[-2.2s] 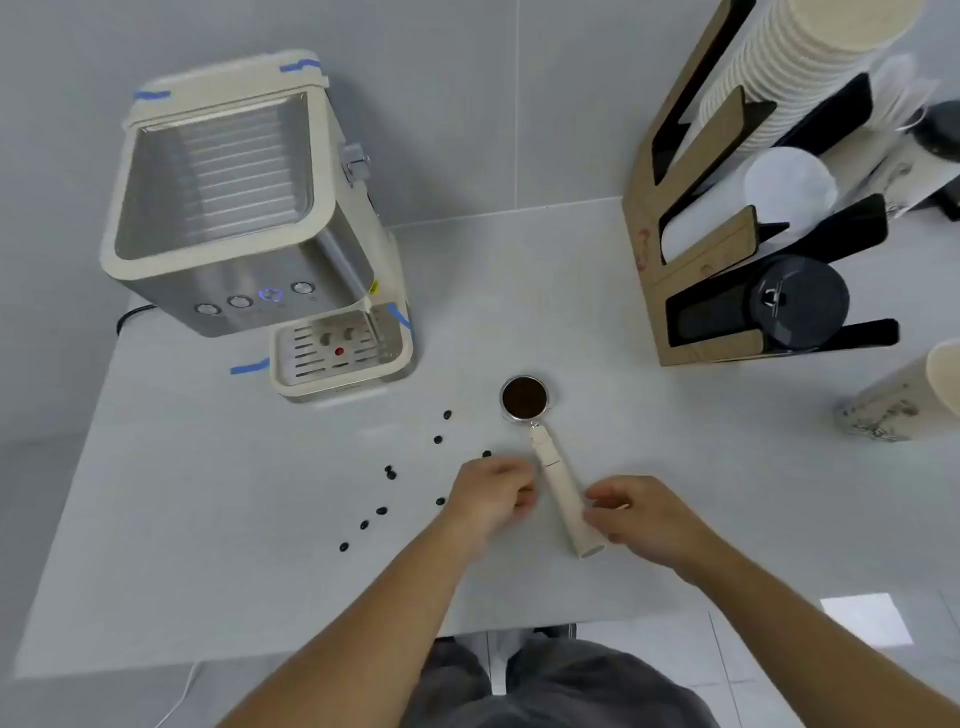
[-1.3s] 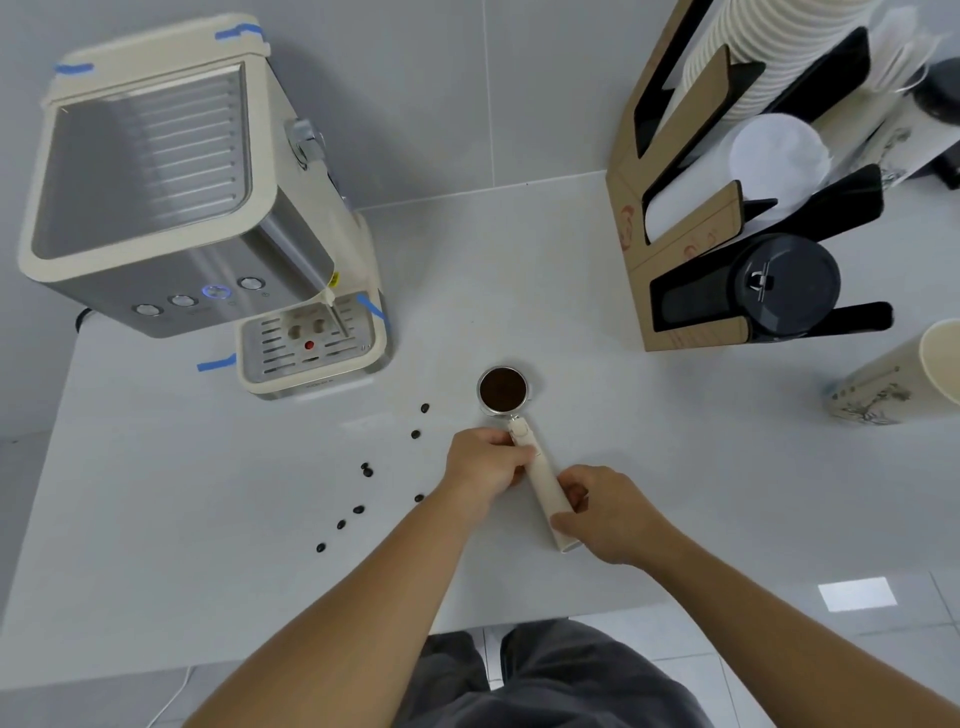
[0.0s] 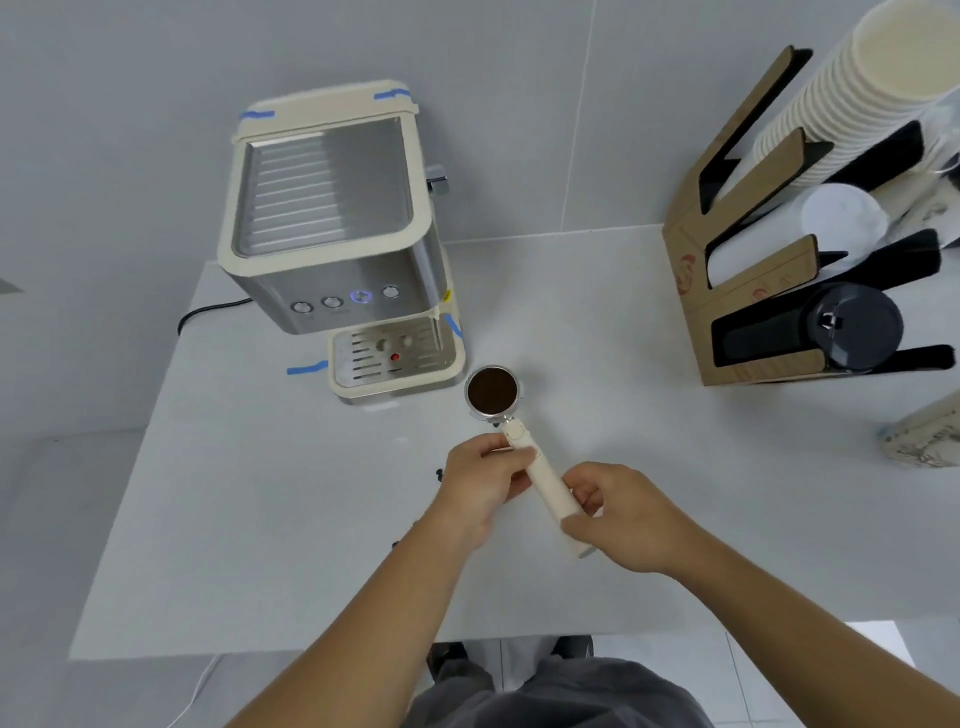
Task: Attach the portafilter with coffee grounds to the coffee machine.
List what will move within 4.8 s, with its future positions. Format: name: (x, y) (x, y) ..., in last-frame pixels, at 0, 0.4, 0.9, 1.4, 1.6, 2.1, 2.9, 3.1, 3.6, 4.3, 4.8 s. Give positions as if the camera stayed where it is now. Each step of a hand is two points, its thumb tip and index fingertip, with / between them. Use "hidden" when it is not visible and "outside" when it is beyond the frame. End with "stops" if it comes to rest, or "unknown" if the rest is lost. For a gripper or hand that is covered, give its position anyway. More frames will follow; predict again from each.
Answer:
cream-handled portafilter with coffee grounds: (528, 455) (445, 454) (392, 474) (370, 444) (367, 424) (357, 389) (344, 363) (334, 364) (302, 360) (305, 353) (292, 354)
left hand: (534, 454)/(532, 446) (449, 450)/(449, 440) (396, 470)/(400, 454) (317, 417)/(325, 403) (259, 324)/(264, 310) (340, 216)/(356, 197) (357, 214)/(368, 166) stops
right hand: (565, 517)/(558, 495) (468, 528)/(459, 488) (402, 562)/(394, 513) (365, 519)/(368, 485) (361, 493)/(362, 467) (348, 455)/(349, 426) (324, 414)/(327, 377) (301, 411)/(315, 368) (254, 386)/(289, 351) (252, 375)/(288, 343) (241, 370)/(272, 349)

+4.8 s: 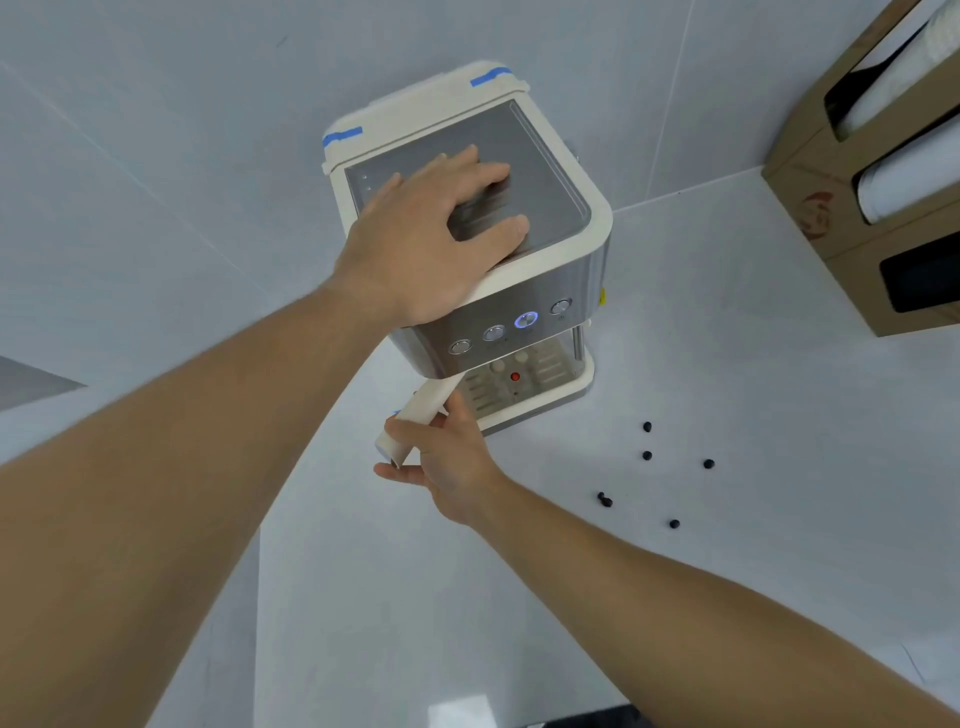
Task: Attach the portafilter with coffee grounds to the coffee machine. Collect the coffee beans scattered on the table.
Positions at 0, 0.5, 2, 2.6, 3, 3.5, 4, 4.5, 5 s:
cream-handled portafilter with coffee grounds: (430, 399) (413, 394) (528, 390) stops
left hand: (522, 216)/(513, 162) (522, 214)/(512, 164) (520, 224)/(507, 161) (482, 220)/(481, 190) (478, 261)/(490, 284) (518, 472)/(547, 461) (534, 610)/(551, 603) (549, 628)/(567, 621) (540, 630)/(558, 621)
right hand: (382, 430)/(404, 398) (364, 419)/(392, 393) (523, 442)/(510, 415) (548, 441)/(526, 424) (608, 407)/(588, 404) (755, 339)/(716, 347) (718, 463)/(705, 465) (626, 500)/(606, 491) (611, 499)/(608, 504)

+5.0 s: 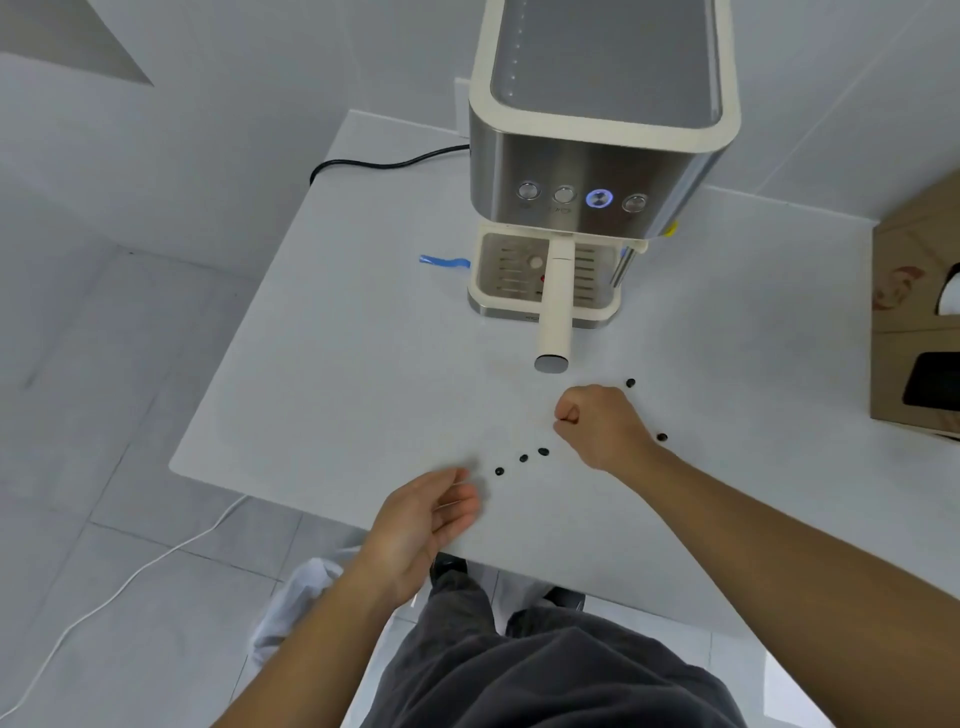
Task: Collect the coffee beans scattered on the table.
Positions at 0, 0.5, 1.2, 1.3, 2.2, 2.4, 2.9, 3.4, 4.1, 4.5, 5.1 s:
dark coffee beans: (543, 450) (543, 450) (544, 451) (539, 468) (446, 512) (426, 517) (418, 509) (417, 510) (426, 510) (446, 503) (489, 485)
left hand: (455, 475)/(472, 478) (456, 469)/(476, 477) (483, 459)/(508, 466) (487, 454)/(523, 465) (432, 468)/(475, 487) (408, 472)/(452, 489) (400, 464)/(444, 481) (401, 465)/(443, 484) (414, 464)/(454, 486) (435, 456)/(475, 479) (480, 441)/(530, 470)
right hand: (566, 420)/(561, 423) (585, 433)/(579, 429) (559, 460)/(543, 453) (543, 475)/(531, 468) (530, 467)/(518, 454) (515, 463)/(505, 445) (491, 475)/(506, 456) (530, 469)/(512, 471) (542, 471)/(524, 476) (540, 482)/(532, 480) (521, 483)/(508, 473)

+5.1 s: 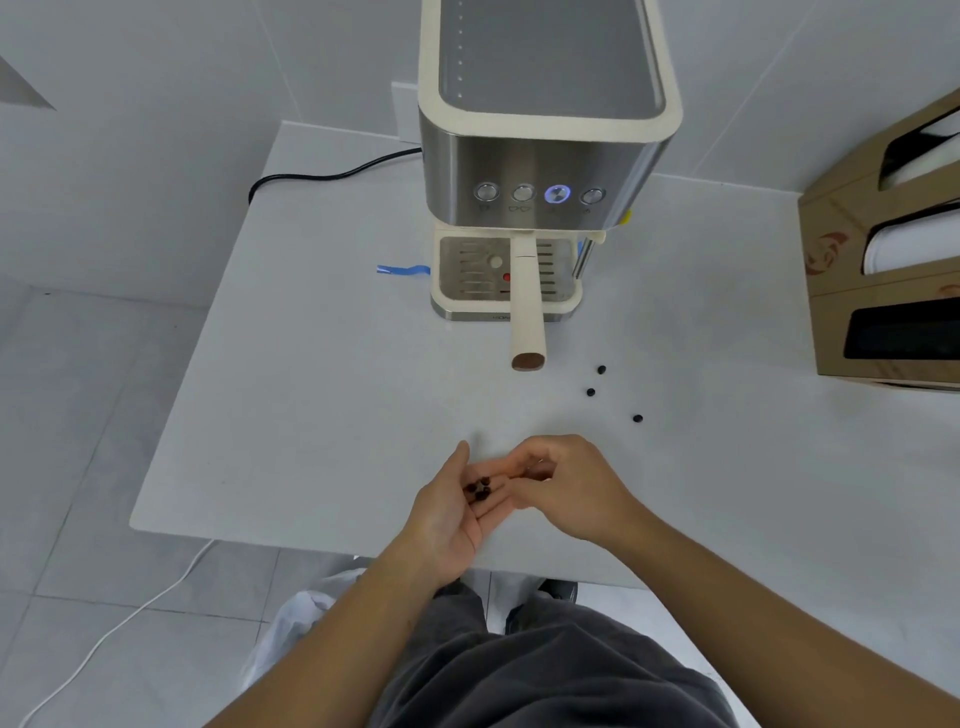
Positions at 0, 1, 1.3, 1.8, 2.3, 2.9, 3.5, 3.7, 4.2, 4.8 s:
dark coffee beans: (478, 489) (445, 494) (450, 490) (490, 480) (511, 478) (506, 468) (505, 461) (506, 459) (523, 457) (550, 455)
left hand: (465, 447)/(519, 469) (434, 454)/(476, 474) (436, 449)/(482, 470) (475, 435)/(520, 461) (497, 434)/(540, 460) (489, 425)/(534, 449) (490, 417)/(534, 441) (490, 416)/(534, 440) (509, 414)/(548, 440) (534, 413)/(581, 437)
right hand: (512, 484)/(498, 476) (529, 441)/(529, 450) (547, 443)/(537, 455) (541, 451)/(529, 448) (586, 430)/(576, 419) (593, 385)/(594, 363) (613, 384)/(602, 387) (614, 383)/(602, 386) (606, 401)/(594, 398) (589, 440)/(569, 438)

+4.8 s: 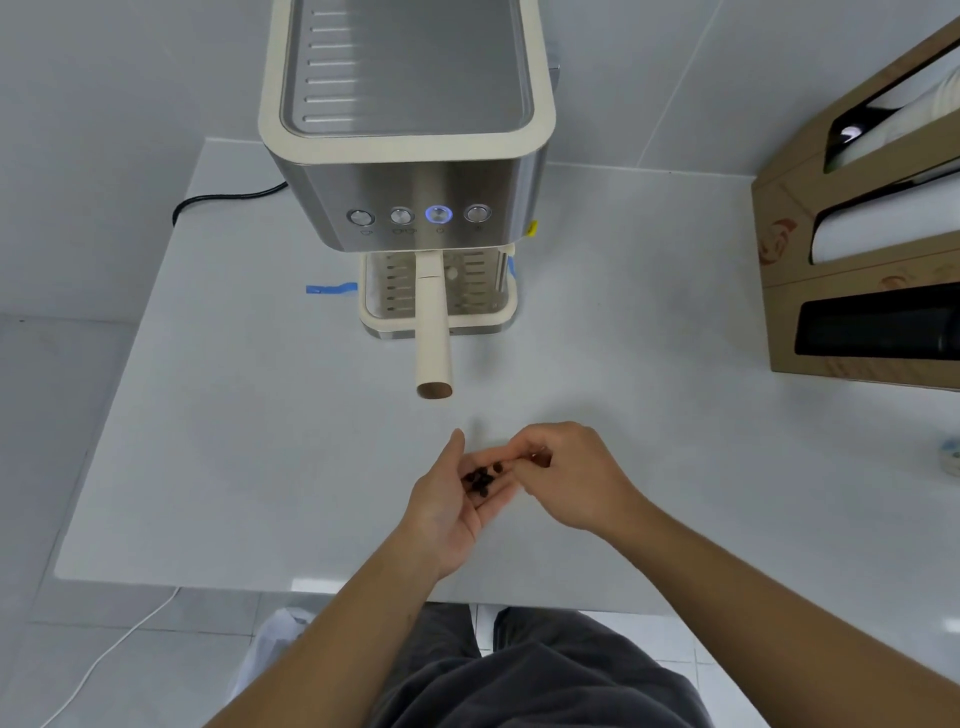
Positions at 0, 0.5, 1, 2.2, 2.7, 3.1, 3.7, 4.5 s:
dark coffee beans: (480, 479) (464, 493) (457, 501) (462, 505) (436, 515) (418, 520) (380, 521) (364, 620)
left hand: (462, 436)/(514, 457) (446, 446)/(493, 470) (437, 451)/(485, 475) (437, 457)/(488, 482) (411, 467)/(463, 488) (393, 473)/(447, 491) (357, 472)/(411, 493) (318, 587)/(382, 571)
right hand: (517, 462)/(497, 461) (591, 435)/(581, 424) (588, 438)/(584, 444) (519, 483)/(510, 478) (539, 474)/(528, 470) (535, 476)/(527, 475) (510, 486)/(501, 488) (480, 512)/(473, 514)

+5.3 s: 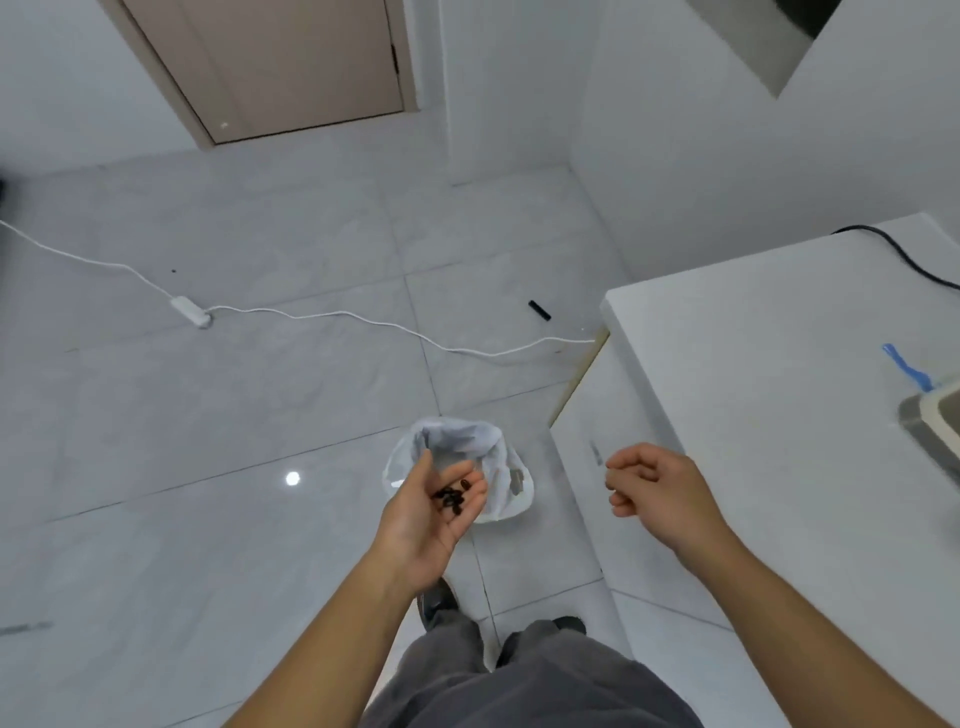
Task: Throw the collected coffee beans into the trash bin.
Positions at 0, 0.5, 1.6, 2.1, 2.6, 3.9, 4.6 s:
dark coffee beans: (451, 497) (321, 495) (394, 485) (421, 488) (434, 485) (445, 477) (445, 477)
left hand: (436, 453)/(479, 472) (320, 464)/(358, 473) (397, 479)/(410, 481) (426, 484)/(434, 484) (438, 485)/(443, 486) (436, 490)/(440, 493) (414, 468)/(424, 473)
right hand: (614, 479)/(609, 476) (483, 460)/(479, 460) (474, 478)/(469, 475) (467, 488)/(461, 488) (463, 493)/(456, 493) (463, 496)/(463, 501) (471, 470)/(480, 474)

